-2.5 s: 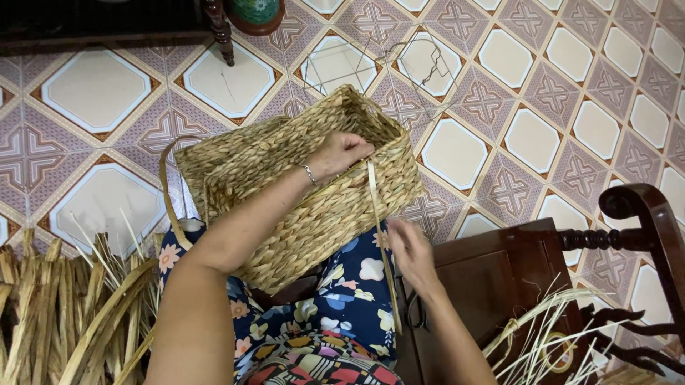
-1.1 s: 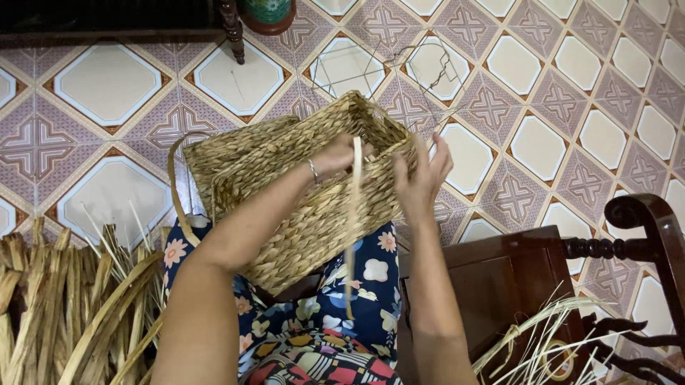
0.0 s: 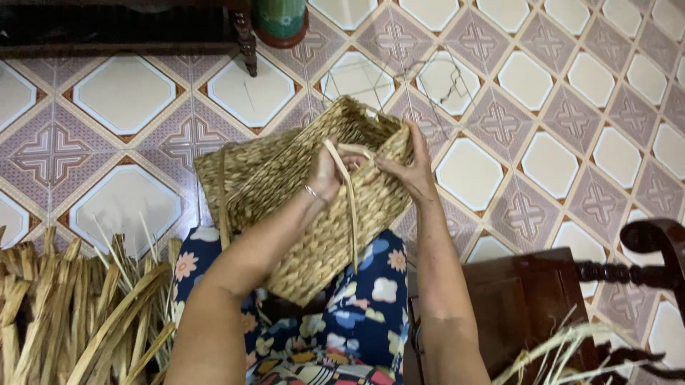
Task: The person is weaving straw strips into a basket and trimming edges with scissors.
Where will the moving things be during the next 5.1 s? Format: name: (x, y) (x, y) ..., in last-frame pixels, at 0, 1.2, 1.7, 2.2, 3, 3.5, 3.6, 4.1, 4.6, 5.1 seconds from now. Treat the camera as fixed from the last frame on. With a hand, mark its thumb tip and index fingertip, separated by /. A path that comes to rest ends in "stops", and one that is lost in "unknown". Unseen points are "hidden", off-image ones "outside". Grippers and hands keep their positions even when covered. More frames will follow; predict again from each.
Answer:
rectangular woven straw basket: (326, 198) (313, 203) (307, 199) (314, 190) (310, 184) (311, 186) (312, 185) (316, 184) (318, 183) (310, 182)
long pale straw strip: (345, 176) (297, 169) (237, 135) (202, 116) (249, 129) (281, 99) (264, 114) (341, 194) (383, 251) (362, 220)
left hand: (330, 134)/(364, 149) (293, 147)/(316, 153) (193, 112)/(198, 107) (172, 117)/(148, 83) (322, 164)/(322, 153) (333, 167)/(333, 151) (328, 164)/(332, 148) (325, 162)/(331, 153) (329, 165)/(333, 157) (329, 175)/(325, 158)
right hand: (375, 161)/(407, 116) (360, 190)/(390, 133) (345, 186)/(360, 118) (339, 186)/(378, 115) (335, 179)/(384, 118) (338, 175)/(355, 166) (334, 178)/(348, 172) (362, 228)/(367, 234) (429, 342)/(426, 336) (346, 214)/(351, 215)

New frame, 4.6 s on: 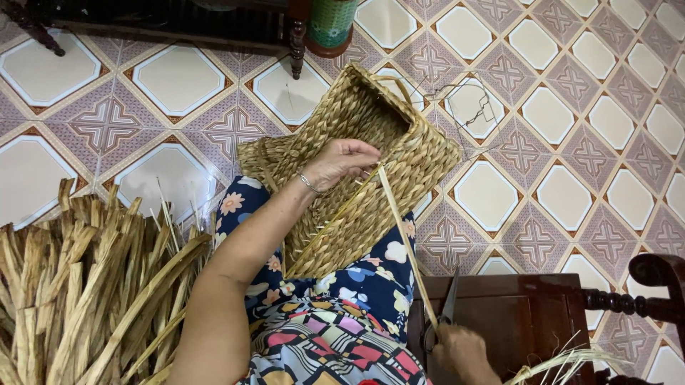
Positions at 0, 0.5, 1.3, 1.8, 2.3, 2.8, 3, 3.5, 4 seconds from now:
long pale straw strip: (409, 248) (395, 213) (341, 181) (299, 94) (287, 105) (319, 126) (309, 127) (318, 117) (329, 118)
left hand: (372, 159)/(375, 153) (370, 168)/(368, 153) (370, 150)/(368, 162) (283, 69)/(279, 68) (255, 90)/(249, 60) (356, 145)/(361, 146) (366, 155)/(361, 150) (373, 166)/(370, 155) (369, 160)/(370, 151)
right hand: (442, 347)/(440, 341) (381, 205)/(384, 208) (381, 155)/(403, 113) (376, 170)/(404, 120) (381, 172)/(406, 121) (379, 171)/(409, 120) (381, 172)/(407, 121) (380, 171)/(412, 122) (380, 168)/(391, 166)

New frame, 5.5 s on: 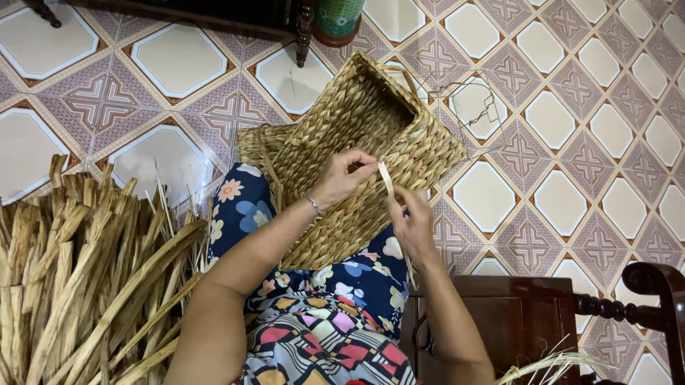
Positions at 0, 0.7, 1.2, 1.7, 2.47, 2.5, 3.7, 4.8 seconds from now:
long pale straw strip: (397, 214) (356, 205) (322, 128) (289, 111) (309, 128) (307, 130) (342, 123) (388, 218)
left hand: (375, 169)/(375, 165) (378, 174)/(371, 157) (315, 119)/(325, 123) (256, 82)/(218, 64) (353, 149)/(357, 147) (360, 158)/(363, 151) (368, 157)/(373, 149) (371, 167)/(367, 166)
right hand: (387, 203)/(393, 185) (346, 216)/(362, 223) (375, 161)/(423, 102) (378, 167)/(426, 106) (380, 166)/(431, 110) (380, 167)/(432, 110) (378, 197)/(384, 202) (379, 199)/(387, 215)

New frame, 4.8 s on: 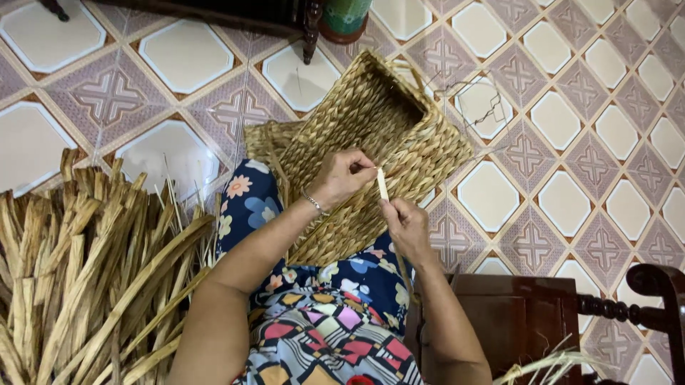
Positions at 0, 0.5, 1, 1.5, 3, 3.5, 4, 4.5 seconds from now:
long pale straw strip: (392, 221) (374, 230) (344, 135) (308, 107) (322, 119) (331, 110) (393, 208) (397, 226)
left hand: (376, 171)/(371, 169) (380, 186)/(370, 166) (343, 125)/(347, 132) (294, 89)/(275, 66) (379, 166)/(379, 152) (372, 159)/(379, 154) (371, 163)/(378, 155) (379, 166)/(378, 163)
right hand: (384, 203)/(391, 218) (375, 212)/(370, 221) (375, 171)/(427, 107) (380, 169)/(433, 110) (382, 173)/(437, 113) (377, 169)/(387, 172) (420, 266)/(423, 270) (411, 275)/(413, 244)

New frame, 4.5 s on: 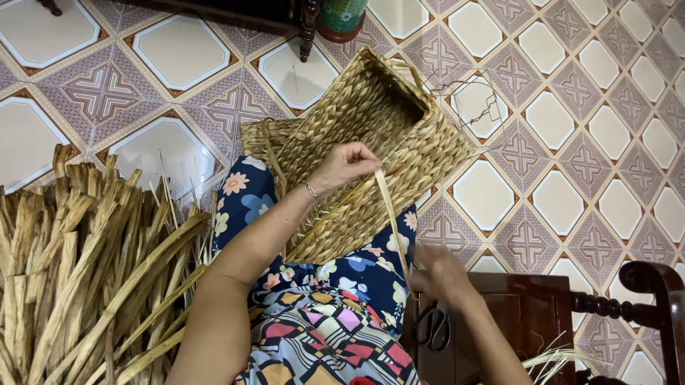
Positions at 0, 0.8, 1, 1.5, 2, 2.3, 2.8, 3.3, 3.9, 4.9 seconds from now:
long pale straw strip: (395, 228) (379, 209) (370, 212) (338, 183) (336, 142) (347, 159) (345, 159) (361, 162) (351, 159) (353, 156)
left hand: (378, 168)/(377, 165) (368, 174)/(369, 162) (367, 185)/(368, 169) (363, 144)/(365, 161) (337, 138)/(344, 147) (356, 168)/(360, 167) (352, 182)/(359, 172) (354, 184)/(357, 176) (357, 172)/(357, 173) (348, 160)/(356, 158)
right hand: (409, 278)/(411, 246) (373, 204)/(378, 214) (364, 213)/(367, 222) (370, 164)/(413, 106) (368, 172)/(415, 107) (369, 173)/(416, 109) (366, 176)/(416, 120) (370, 178)/(410, 119) (368, 174)/(400, 132) (376, 167)/(442, 115)

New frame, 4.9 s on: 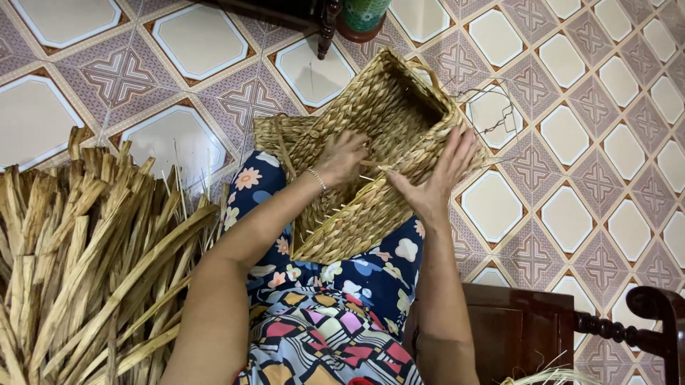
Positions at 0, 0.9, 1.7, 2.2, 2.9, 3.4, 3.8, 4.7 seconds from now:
long pale straw strip: (364, 161) (344, 129) (329, 131) (345, 119) (326, 149) (399, 221) (396, 231) (389, 236)
left hand: (358, 165)/(367, 163) (351, 130)/(361, 143) (374, 162)/(377, 151) (383, 169)/(380, 158) (373, 164)/(379, 158) (376, 172)/(385, 167) (376, 175)/(383, 168) (373, 182)/(372, 171)
right hand: (388, 175)/(459, 127) (385, 172)/(451, 131) (382, 172)/(446, 132) (380, 171)/(446, 131) (390, 187)/(397, 196) (436, 295)/(435, 301) (411, 294)/(424, 268) (386, 215)/(383, 224)

